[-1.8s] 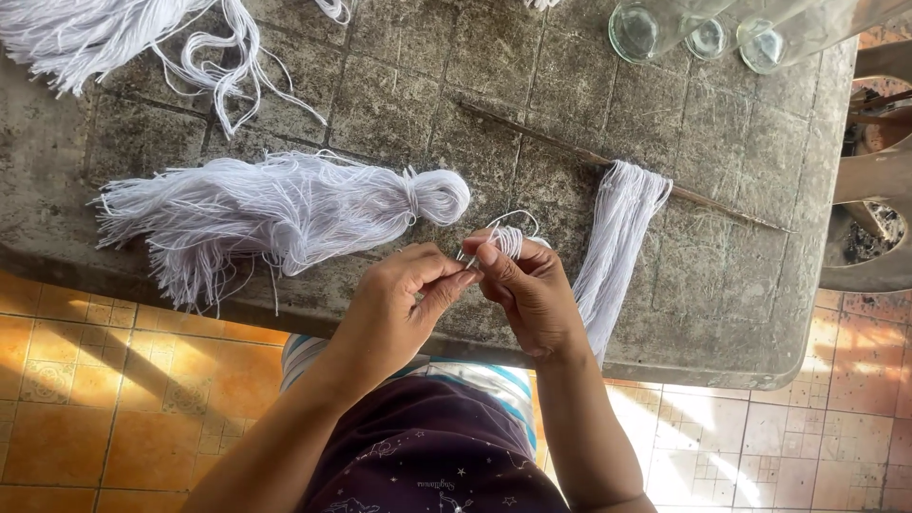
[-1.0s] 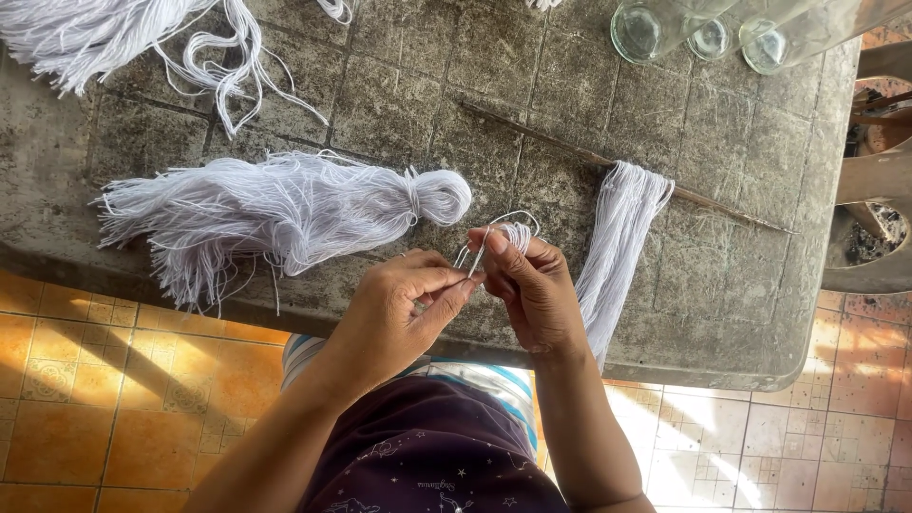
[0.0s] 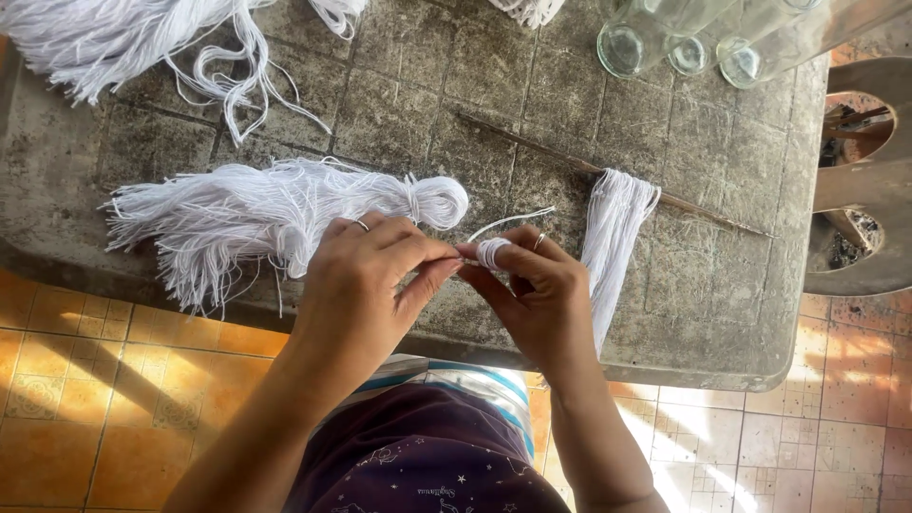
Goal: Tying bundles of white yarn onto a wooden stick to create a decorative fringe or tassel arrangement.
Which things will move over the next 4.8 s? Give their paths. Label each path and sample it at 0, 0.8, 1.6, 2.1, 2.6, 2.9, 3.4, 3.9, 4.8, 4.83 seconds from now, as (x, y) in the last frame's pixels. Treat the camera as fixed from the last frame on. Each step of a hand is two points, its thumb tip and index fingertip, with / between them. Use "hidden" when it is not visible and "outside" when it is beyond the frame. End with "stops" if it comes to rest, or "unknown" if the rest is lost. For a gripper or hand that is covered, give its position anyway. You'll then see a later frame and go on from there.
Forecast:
small bunch of white yarn strands: (492, 252) (503, 236) (526, 215) (535, 247) (536, 235) (522, 242) (522, 243) (504, 237) (479, 244) (479, 244)
left hand: (455, 261)/(450, 253) (400, 246)/(387, 248) (441, 282)/(453, 285) (475, 284)/(479, 272) (494, 275)/(478, 262) (473, 251)/(475, 250) (477, 262)/(475, 250) (452, 240)/(457, 244) (445, 232)/(445, 238) (445, 231)/(446, 238)
right hand: (461, 276)/(468, 246) (475, 254)/(483, 252) (451, 235)/(454, 230) (482, 284)/(489, 276) (487, 262)/(499, 253) (479, 276)/(492, 266) (487, 259)/(485, 260) (497, 247)/(483, 259) (454, 261)/(452, 264) (455, 260)/(452, 263)

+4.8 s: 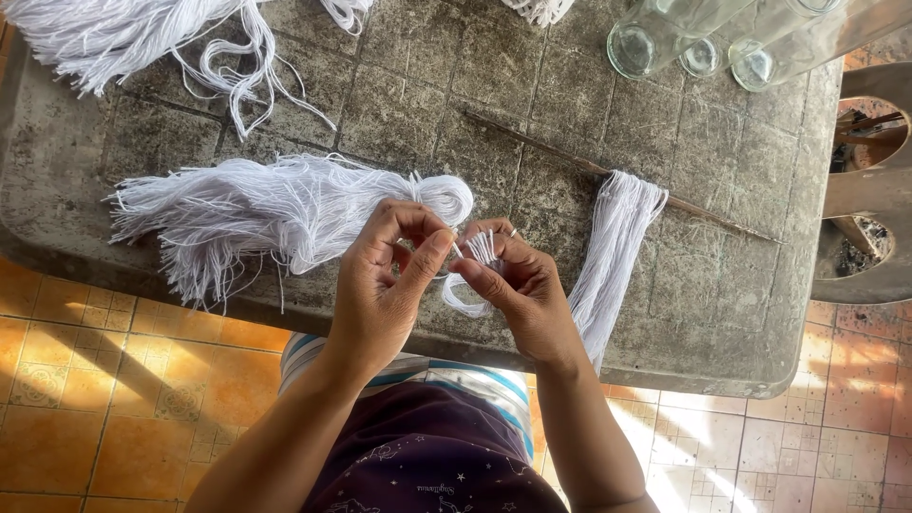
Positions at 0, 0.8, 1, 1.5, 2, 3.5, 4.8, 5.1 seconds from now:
small bunch of white yarn strands: (483, 248) (498, 233) (493, 239) (511, 228) (503, 244) (505, 217) (653, 244) (488, 260)
left hand: (449, 234)/(450, 241) (465, 244)/(464, 252) (458, 240)/(465, 248) (462, 247)/(458, 254) (489, 267)/(501, 242) (447, 222)/(441, 220) (402, 245)/(423, 218) (461, 259)/(479, 251)
right hand: (459, 263)/(456, 266) (479, 251)/(478, 249) (468, 257)/(473, 254) (495, 247)/(492, 253) (531, 234)/(463, 216) (469, 224)/(466, 224) (611, 243)/(616, 244) (459, 285)/(464, 280)

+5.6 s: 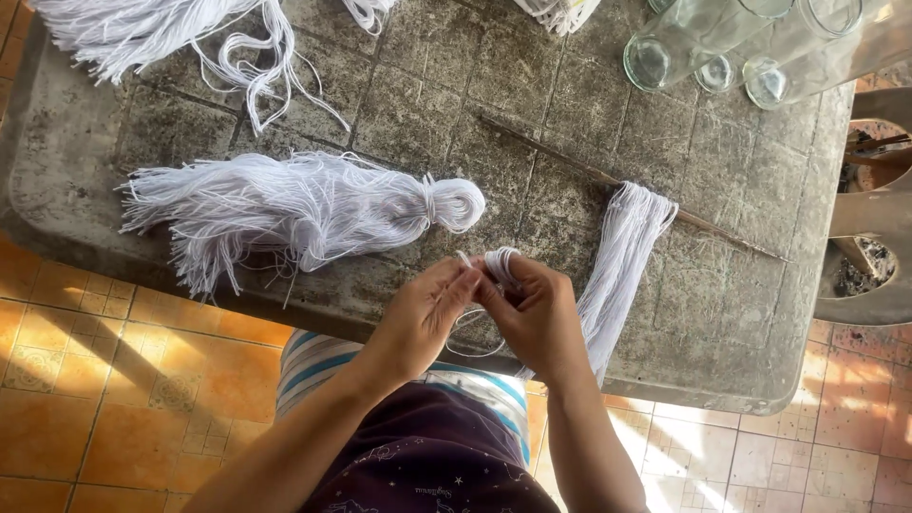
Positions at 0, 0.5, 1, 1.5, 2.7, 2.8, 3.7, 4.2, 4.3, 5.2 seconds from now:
small bunch of white yarn strands: (500, 264) (503, 287) (519, 262) (528, 255) (517, 255) (499, 263) (531, 261) (547, 278) (551, 272) (540, 262)
left hand: (480, 277)/(497, 283) (480, 244)/(494, 261) (495, 271)/(493, 292) (502, 278)/(494, 307) (470, 272)/(457, 266) (479, 276)/(466, 267) (482, 314)/(492, 317) (516, 302)/(525, 281) (509, 284)/(510, 269) (498, 271)/(507, 267)
right hand: (469, 278)/(473, 286) (472, 300)/(473, 300) (508, 284)/(482, 252) (500, 259)/(487, 248) (487, 281)/(502, 251) (472, 282)/(481, 273) (487, 269)/(490, 261) (527, 308)/(530, 292) (523, 295)/(527, 283) (531, 272)/(516, 281)

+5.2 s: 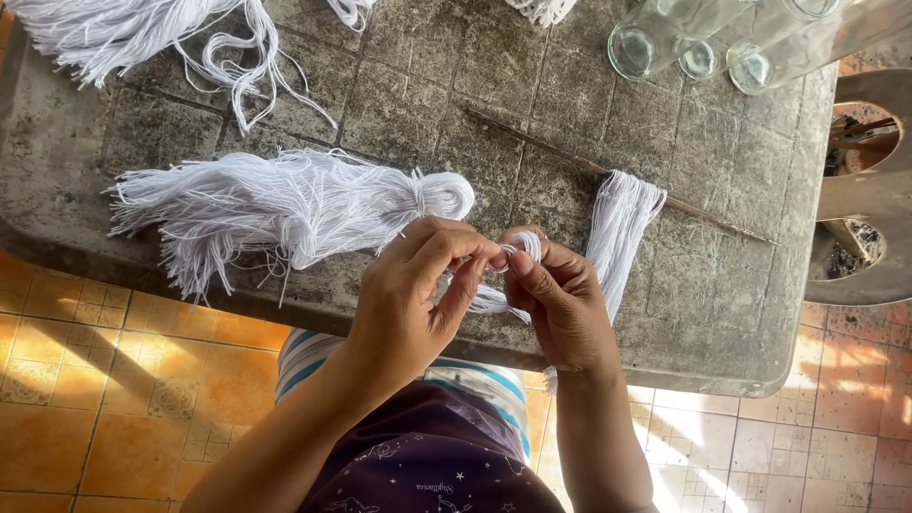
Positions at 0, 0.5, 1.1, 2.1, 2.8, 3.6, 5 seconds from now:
small bunch of white yarn strands: (526, 248) (525, 242) (497, 245) (513, 257) (513, 266) (501, 252) (537, 203)
left hand: (484, 257)/(492, 253) (490, 251)/(498, 252) (458, 245)/(448, 236) (481, 260)/(499, 240) (425, 230)/(425, 222) (469, 267)/(470, 229) (436, 254)/(440, 243)
right hand: (519, 259)/(504, 269) (510, 252)/(503, 266) (504, 254)/(492, 263) (499, 259)/(501, 295) (485, 270)/(473, 267) (477, 275)/(480, 270) (523, 207)/(513, 206)

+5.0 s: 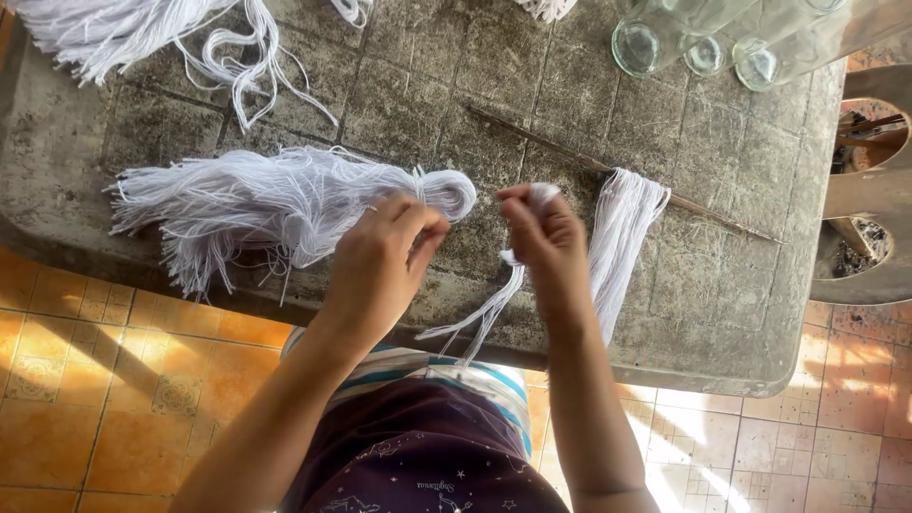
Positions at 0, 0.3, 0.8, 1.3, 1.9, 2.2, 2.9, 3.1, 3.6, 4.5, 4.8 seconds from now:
small bunch of white yarn strands: (540, 198) (513, 210) (500, 210) (490, 213) (774, 300) (629, 343) (496, 258) (533, 241) (546, 260) (533, 252) (539, 247)
left hand: (438, 249)/(442, 238) (438, 215)/(435, 212) (438, 210)/(432, 213) (453, 224)/(450, 226) (427, 205)/(426, 199) (462, 218)/(487, 197) (474, 252)/(490, 234) (444, 230)/(444, 235) (495, 248)/(492, 254) (486, 284)/(482, 289) (487, 287)/(477, 298)
right hand: (525, 202)/(515, 200) (480, 219)/(477, 212) (468, 210)/(463, 210) (476, 212)/(465, 229) (760, 313)/(745, 310) (570, 359)/(586, 344) (474, 277)/(481, 264) (507, 250)/(511, 248) (583, 232)/(573, 263) (492, 268)/(486, 260) (504, 253)/(501, 256)

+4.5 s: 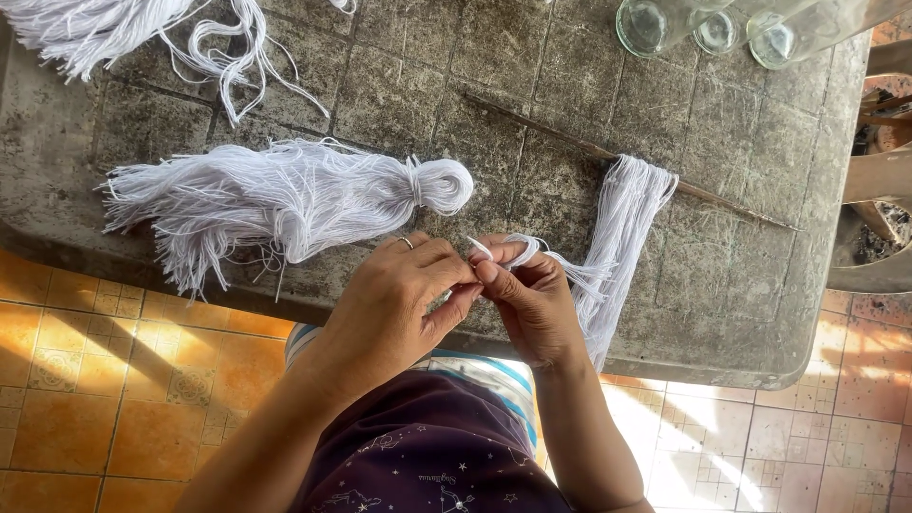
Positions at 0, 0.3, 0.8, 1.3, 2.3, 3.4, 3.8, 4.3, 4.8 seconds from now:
small bunch of white yarn strands: (526, 249) (532, 244) (692, 238) (549, 251) (575, 238) (518, 238) (529, 244) (510, 234) (485, 254)
left hand: (476, 285)/(472, 289) (478, 288)/(468, 299) (392, 251)/(398, 265) (454, 273)/(453, 263) (497, 324)/(490, 318) (470, 249)/(472, 255) (435, 223)/(442, 230) (461, 258)/(455, 264) (467, 238)/(464, 222)
right hand: (485, 266)/(480, 258) (497, 250)/(495, 254) (676, 213)/(671, 219) (473, 266)/(478, 249) (507, 249)/(517, 241) (497, 254)/(481, 257) (497, 259)/(488, 258) (475, 269)/(470, 246) (490, 258)/(470, 281)

